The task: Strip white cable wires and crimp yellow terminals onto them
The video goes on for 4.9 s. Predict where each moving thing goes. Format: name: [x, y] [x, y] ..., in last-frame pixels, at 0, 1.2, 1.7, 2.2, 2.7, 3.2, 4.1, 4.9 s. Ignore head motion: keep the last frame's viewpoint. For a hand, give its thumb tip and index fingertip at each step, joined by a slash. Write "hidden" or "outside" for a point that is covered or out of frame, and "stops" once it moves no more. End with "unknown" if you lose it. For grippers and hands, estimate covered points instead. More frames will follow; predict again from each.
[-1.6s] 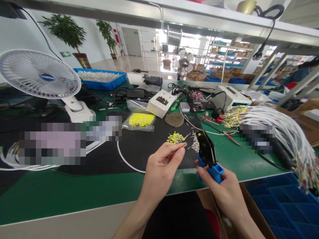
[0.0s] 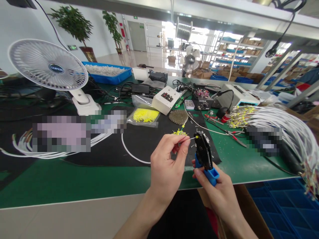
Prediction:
blue-handled crimping tool: [206, 160] [195, 170] [193, 174] [192, 174] [193, 174] [193, 174] [198, 164] [229, 191]
white multi-core cable: [128, 153] [135, 151] [139, 149] [139, 148] [139, 147] [139, 147] [133, 154] [130, 159]
yellow crimp terminal: [197, 137] [185, 148] [185, 152] [184, 152] hidden hidden hidden [190, 156]
left hand: [187, 143]/[189, 141] [182, 151]/[183, 152] [183, 154]/[184, 155] [180, 156]/[183, 153] [181, 156]/[186, 152] [181, 156]/[186, 152] [185, 148]/[189, 144] [185, 155]/[188, 155]
right hand: [196, 170]/[194, 174] [194, 180]/[196, 158] [195, 184]/[193, 163] [195, 180]/[194, 165] [195, 181]/[194, 165] [194, 181]/[193, 165] [195, 171]/[193, 165] [225, 201]/[212, 187]

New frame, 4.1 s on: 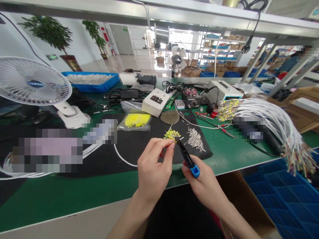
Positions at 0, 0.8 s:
blue-handled crimping tool: [188, 159] [216, 179]
left hand: [172, 146]/[175, 143] [177, 153]/[179, 153]
right hand: [185, 166]/[184, 161] [212, 188]/[202, 178]

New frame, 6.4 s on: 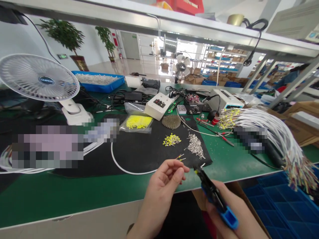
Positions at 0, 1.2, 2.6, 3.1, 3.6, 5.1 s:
blue-handled crimping tool: [214, 197] [211, 154] [203, 163] [200, 165] [191, 175] [183, 181]
white multi-core cable: [121, 168] [123, 164] [116, 165] [117, 166] [120, 166] [117, 161]
yellow crimp terminal: [196, 171] [204, 134] [196, 141] [191, 146] [181, 151] hidden
left hand: [183, 167]/[185, 167] [175, 155]/[177, 156] [183, 147]/[184, 146] [184, 150]/[185, 150] [178, 156]/[180, 155] [171, 163]/[173, 158]
right hand: [212, 206]/[204, 183] [205, 162]/[210, 157] [193, 169]/[191, 169] [190, 172]/[189, 172] [188, 185]/[190, 165] [186, 187]/[184, 172]

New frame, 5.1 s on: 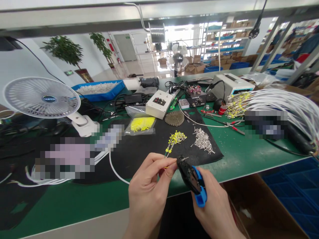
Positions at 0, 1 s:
blue-handled crimping tool: [192, 181] [199, 167]
white multi-core cable: [115, 173] [107, 181]
left hand: [174, 166]/[177, 161] [181, 151]/[184, 149]
right hand: [197, 186]/[192, 171] [194, 176]/[192, 167]

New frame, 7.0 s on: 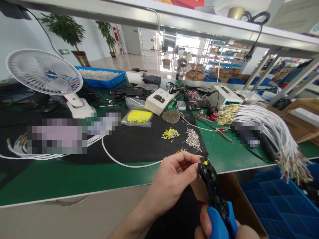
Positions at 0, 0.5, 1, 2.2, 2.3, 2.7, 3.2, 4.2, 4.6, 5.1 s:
blue-handled crimping tool: hidden hidden [204, 187] [209, 151] [207, 149] [204, 149] [207, 144] [198, 150] [197, 151] [195, 153]
white multi-core cable: [116, 162] [116, 162] [116, 162] [118, 156] [118, 157] [125, 153] [125, 162] [112, 157] stops
yellow crimp terminal: [205, 163] [195, 164] [188, 165] [201, 132] [200, 130] [198, 130] [203, 122] [192, 131] [190, 133] [187, 134]
left hand: [203, 164]/[202, 165] [200, 163]/[200, 162] [189, 153]/[189, 153] [178, 154]/[178, 153] [177, 153]/[178, 154] [180, 149]/[181, 150] [187, 154]/[187, 156] [183, 135]/[184, 134] stops

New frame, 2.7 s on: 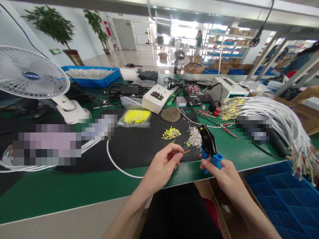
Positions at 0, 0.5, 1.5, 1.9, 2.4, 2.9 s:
blue-handled crimping tool: [210, 151] [214, 147] [203, 153] [202, 155] [200, 157] [189, 167]
white multi-core cable: [117, 167] [115, 181] [91, 184] [94, 181] stops
yellow crimp terminal: [201, 129] [208, 121] [195, 132] [193, 133] [190, 135] hidden
left hand: [183, 153]/[184, 154] [192, 160]/[192, 161] [186, 138]/[187, 137] [185, 138]/[186, 137] [184, 140]/[186, 139] [174, 148]/[176, 147]
right hand: [204, 160]/[202, 163] [197, 161]/[197, 159] [195, 160]/[197, 160] [194, 161]/[197, 161] [192, 163]/[200, 155] [189, 177]/[190, 158]

